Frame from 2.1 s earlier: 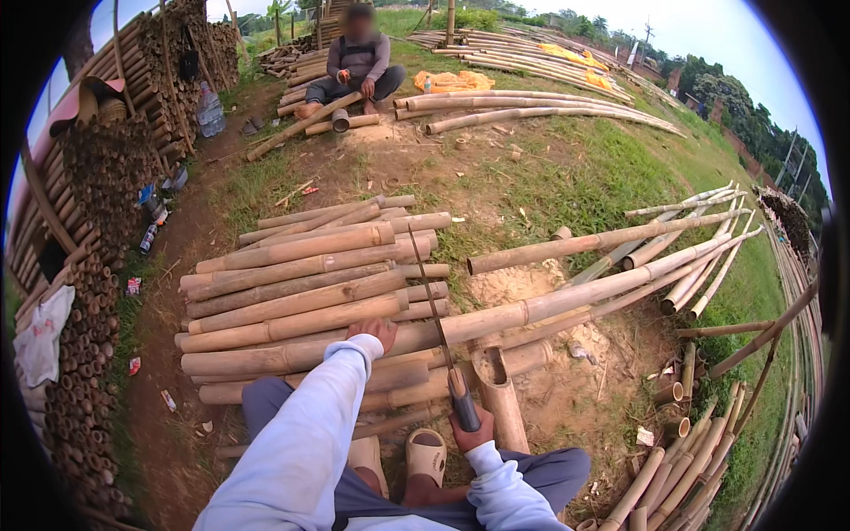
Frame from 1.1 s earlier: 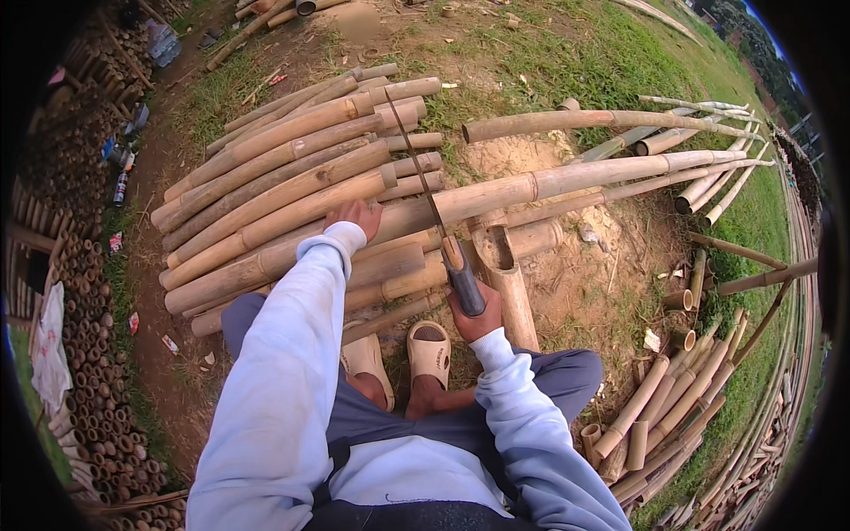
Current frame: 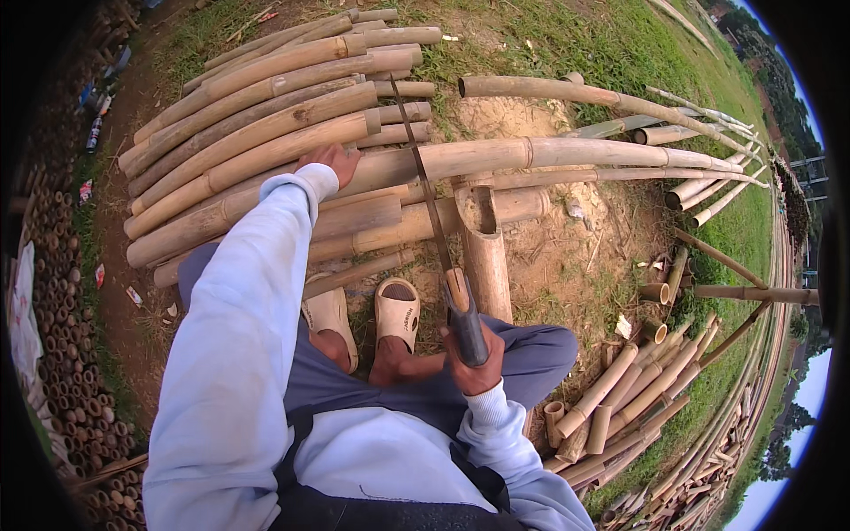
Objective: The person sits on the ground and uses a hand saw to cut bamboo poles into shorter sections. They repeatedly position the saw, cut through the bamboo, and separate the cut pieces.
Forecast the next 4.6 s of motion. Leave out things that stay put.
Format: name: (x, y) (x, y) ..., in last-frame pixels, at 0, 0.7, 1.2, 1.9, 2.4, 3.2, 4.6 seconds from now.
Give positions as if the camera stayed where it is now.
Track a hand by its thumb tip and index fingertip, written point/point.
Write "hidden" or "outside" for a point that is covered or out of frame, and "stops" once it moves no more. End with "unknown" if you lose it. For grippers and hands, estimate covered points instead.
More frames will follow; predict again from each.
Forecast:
hand saw: (438, 228) (433, 195) (430, 160) (426, 179) (435, 173) (433, 208) (458, 294)
right hand: (446, 332)/(453, 322) (437, 293)/(445, 290) (434, 247)/(442, 250) (435, 281)/(442, 275) (439, 278)/(444, 275) (441, 305)/(447, 298) (468, 396)/(474, 380)

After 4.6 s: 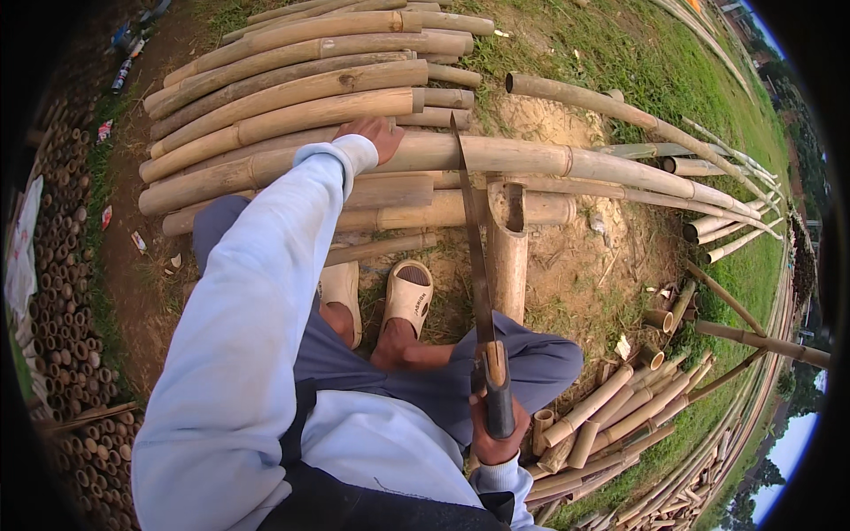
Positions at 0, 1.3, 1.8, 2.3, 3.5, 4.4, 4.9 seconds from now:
hand saw: (481, 285) (480, 283) (472, 253) (472, 171) (466, 150) (473, 277) (471, 227)
right hand: (474, 390)/(483, 375) (476, 394)/(486, 376) (469, 354)/(478, 340) (465, 268)/(471, 263) (458, 238)/(464, 239) (461, 375)/(471, 358) (462, 323)/(469, 316)

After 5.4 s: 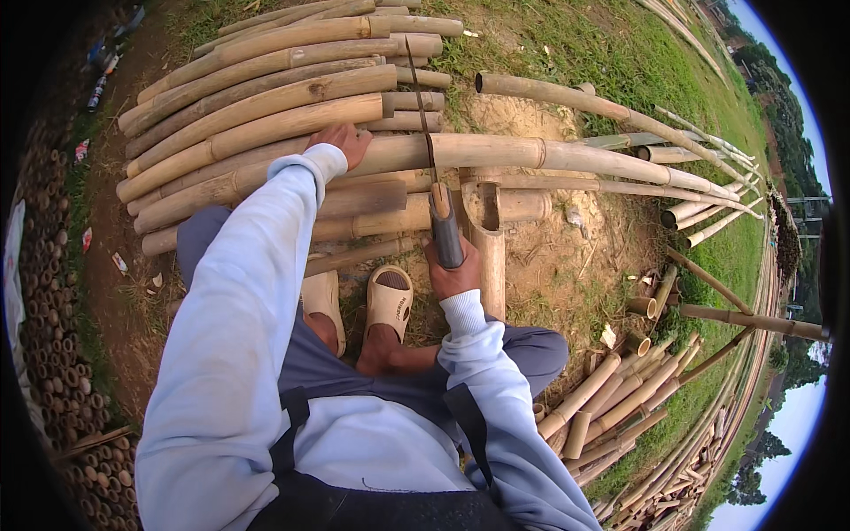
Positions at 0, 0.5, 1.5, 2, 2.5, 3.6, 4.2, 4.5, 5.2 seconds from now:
hand saw: (432, 157) (437, 151) (449, 257) (516, 339) (640, 373) (577, 360) (573, 353) (582, 337) (582, 337)
long thick bamboo pole: (542, 153) (547, 159) (566, 159) (566, 159) (616, 168) (650, 187) (552, 161) (449, 173) (175, 187)
short thick bamboo section: hidden hidden (267, 194) (249, 196) (308, 208) stops
thin bamboo measuring stick: (332, 260) (332, 260) (332, 260) (332, 260) (332, 260) (332, 260) (332, 260) (332, 260) (229, 293)
left hand: (367, 133)/(347, 138) (372, 136)/(352, 143) (360, 154)/(345, 163) (344, 152)/(342, 143) (466, 170)/(459, 119) (457, 178)/(448, 139) (239, 182)/(235, 144) (187, 229)/(185, 190) (271, 290)/(263, 271)
right hand: (429, 249)/(437, 252) (440, 253)/(446, 254) (449, 352)/(455, 346) (515, 431)/(518, 433) (571, 428)/(581, 427) (492, 379)/(502, 369) (511, 384)/(528, 375) (537, 403)/(555, 394) (413, 259)/(412, 240)

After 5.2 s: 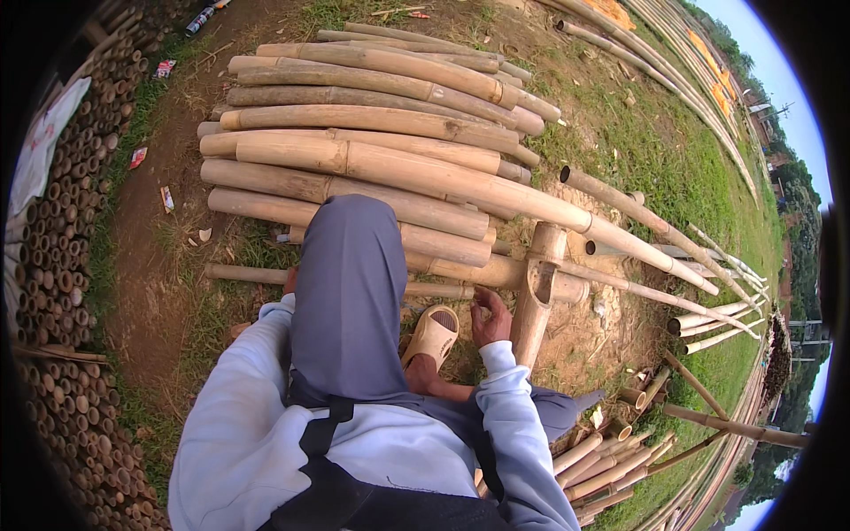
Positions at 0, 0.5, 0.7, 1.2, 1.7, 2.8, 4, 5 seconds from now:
hand saw: (584, 402) (584, 402) (584, 402) (584, 402) (584, 402) (584, 402) (583, 409) (613, 435)
thin bamboo measuring stick: (286, 277) (321, 241) (347, 190) (386, 168) (410, 171) (406, 163) (392, 163) (381, 161)
left hand: (317, 288)/(315, 268) (319, 249)/(325, 230) (336, 205)/(346, 181) (386, 186)/(396, 160) (466, 198)/(475, 152) (482, 203)/(488, 176) (488, 204)/(496, 176) (489, 200)/(492, 179)
right hand: (475, 306)/(479, 290) (461, 284)/(461, 253) (486, 258)/(489, 229) (529, 233)/(529, 205) (515, 210)/(514, 185) (485, 439)/(492, 433) (499, 437)/(499, 438) (560, 465)/(561, 467)

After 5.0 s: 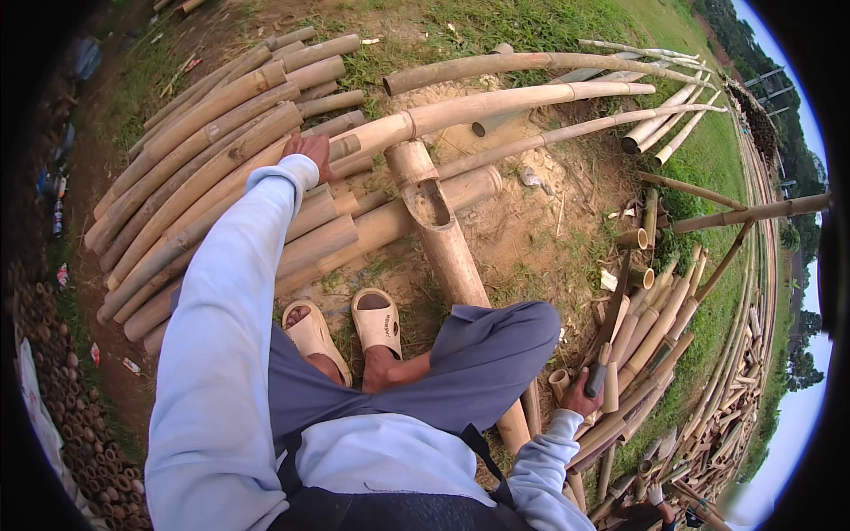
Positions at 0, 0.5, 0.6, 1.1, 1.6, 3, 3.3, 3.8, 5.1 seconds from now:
hand saw: (610, 325) (625, 263) (628, 267) (656, 332) (537, 247) (399, 209) (396, 199) (390, 182) (379, 144)
long thick bamboo pole: (396, 129) (408, 144) (411, 144) (407, 142) (403, 142) (402, 150) (399, 146) (400, 143) (371, 157)
thin bamboo measuring stick: (219, 219) (216, 233) (216, 231) (201, 240) (212, 230) (220, 239) (216, 237) (214, 237) (231, 262)
left hand: (327, 171)/(318, 151) (336, 197)/(325, 173) (338, 196)/(327, 172) (333, 193)/(318, 164) (339, 191)/(325, 164) (338, 198)/(326, 175) (336, 192)/(325, 171) (338, 190)/(326, 169) (359, 199)/(342, 151)
right hand: (587, 368)/(590, 367) (590, 352)/(594, 353) (578, 352)/(585, 349) (552, 365)/(566, 352) (495, 324)/(504, 305) (448, 321)/(448, 308) (436, 303)/(439, 291) (432, 289)/(435, 281) (408, 215)/(415, 218)

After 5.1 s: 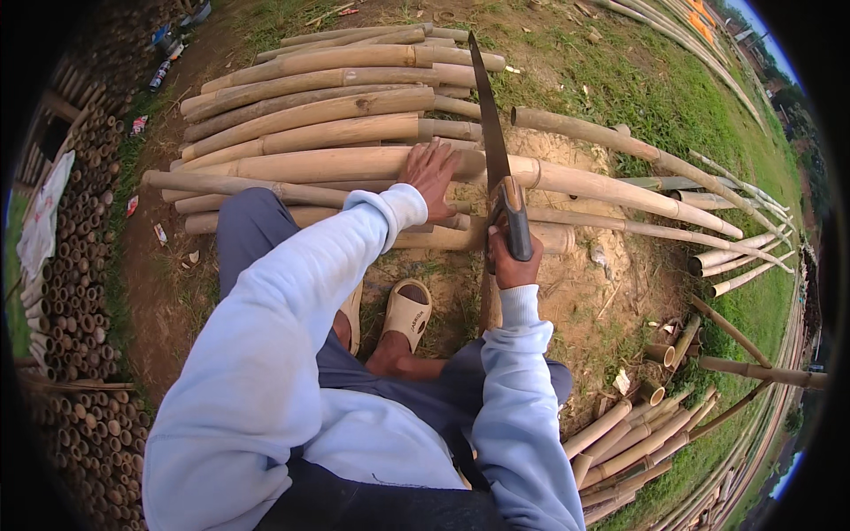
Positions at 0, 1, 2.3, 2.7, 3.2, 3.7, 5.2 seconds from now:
hand saw: (497, 157) (485, 140) (466, 166) (459, 159) (467, 196) (472, 163) (475, 185)
long thick bamboo pole: (478, 167) (468, 155) (477, 178) (472, 179) (489, 183) (494, 180) (499, 180)
thin bamboo measuring stick: (308, 194) (344, 278) stops
left hand: (451, 198)/(457, 149) (397, 136)/(363, 147) (351, 196)/(355, 162) (347, 194)/(353, 157) (364, 183)/(367, 151) (365, 181)/(368, 145) (371, 179)/(370, 147)
right hand: (489, 230)/(493, 237) (474, 207)/(479, 213) (448, 239)/(456, 236) (439, 244)/(446, 235) (449, 243)/(460, 236) (453, 238)/(458, 242) (451, 270)/(458, 275)

